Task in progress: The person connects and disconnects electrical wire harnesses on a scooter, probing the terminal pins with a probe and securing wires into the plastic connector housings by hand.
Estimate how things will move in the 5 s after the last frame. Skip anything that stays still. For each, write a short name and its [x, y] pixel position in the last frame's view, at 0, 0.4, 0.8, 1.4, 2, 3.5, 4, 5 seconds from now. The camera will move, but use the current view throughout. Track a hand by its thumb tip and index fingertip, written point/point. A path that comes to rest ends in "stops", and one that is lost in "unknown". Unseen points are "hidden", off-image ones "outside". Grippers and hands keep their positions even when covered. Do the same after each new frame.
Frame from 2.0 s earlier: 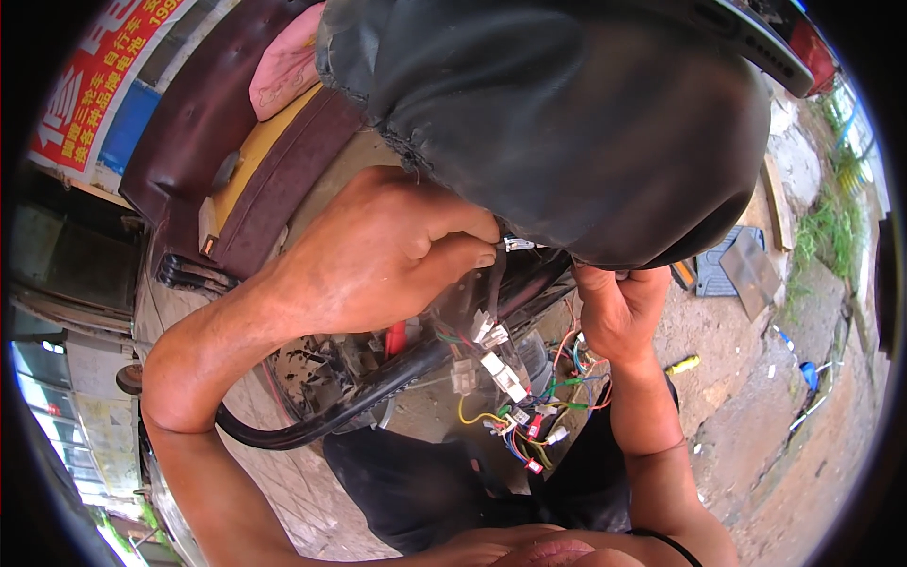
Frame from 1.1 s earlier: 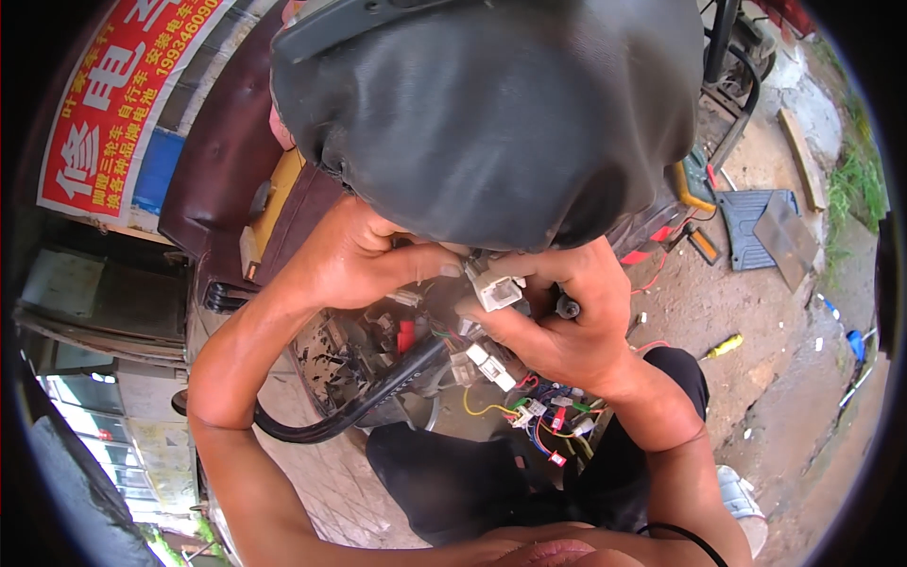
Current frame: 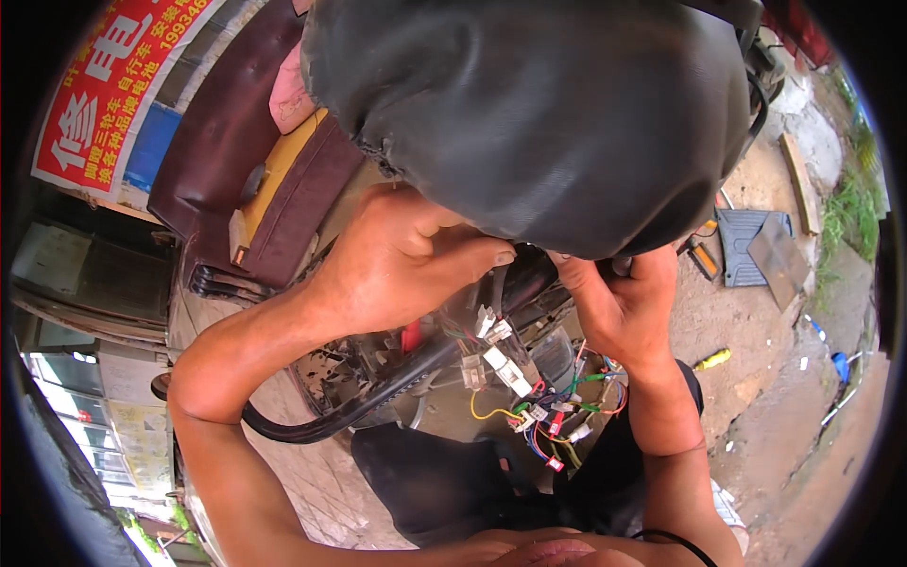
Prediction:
white plastic connector housing with wires: [521, 261] [535, 241] [538, 244] [541, 241] [543, 248] hidden hidden [538, 238]
left hand: [494, 252]/[504, 223] [492, 244]/[500, 227] [500, 249]/[501, 236] [494, 252]/[506, 230] [496, 250]/[524, 231] [489, 246]/[510, 229] [480, 246]/[497, 239] [496, 248]/[500, 238]
right hand: [554, 256]/[569, 225] [557, 246]/[571, 236] [556, 249]/[562, 229] [559, 243]/[568, 233] [559, 255]/[560, 236] [573, 242]/[574, 232] [564, 243]/[570, 232] [551, 249]/[557, 231]

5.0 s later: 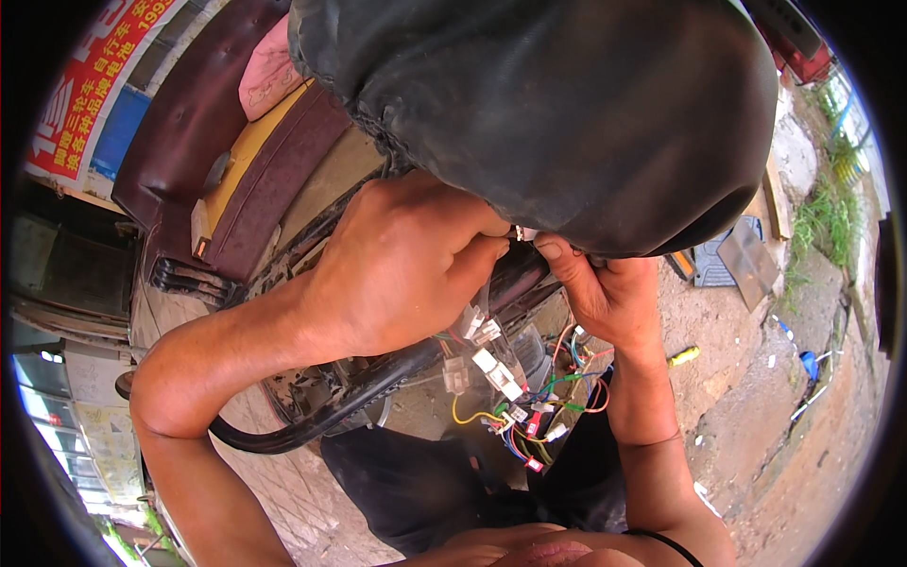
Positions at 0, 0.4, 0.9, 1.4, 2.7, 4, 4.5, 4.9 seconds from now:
white plastic connector housing with wires: [526, 234] [527, 236] [529, 236] hidden hidden hidden [609, 197] [521, 276]
left hand: [483, 243]/[488, 232] [488, 247]/[480, 239] [498, 245]/[492, 234] [502, 227]/[511, 209] [495, 231]/[505, 209] [498, 197]/[496, 190] [509, 195]/[496, 190] [462, 214]/[463, 199]
right hand: [537, 246]/[543, 227] [547, 245]/[548, 224] [537, 243]/[539, 227] [557, 231]/[555, 214] [550, 238]/[556, 224] [622, 197]/[605, 187] [609, 201]/[602, 185] [510, 302]/[533, 245]

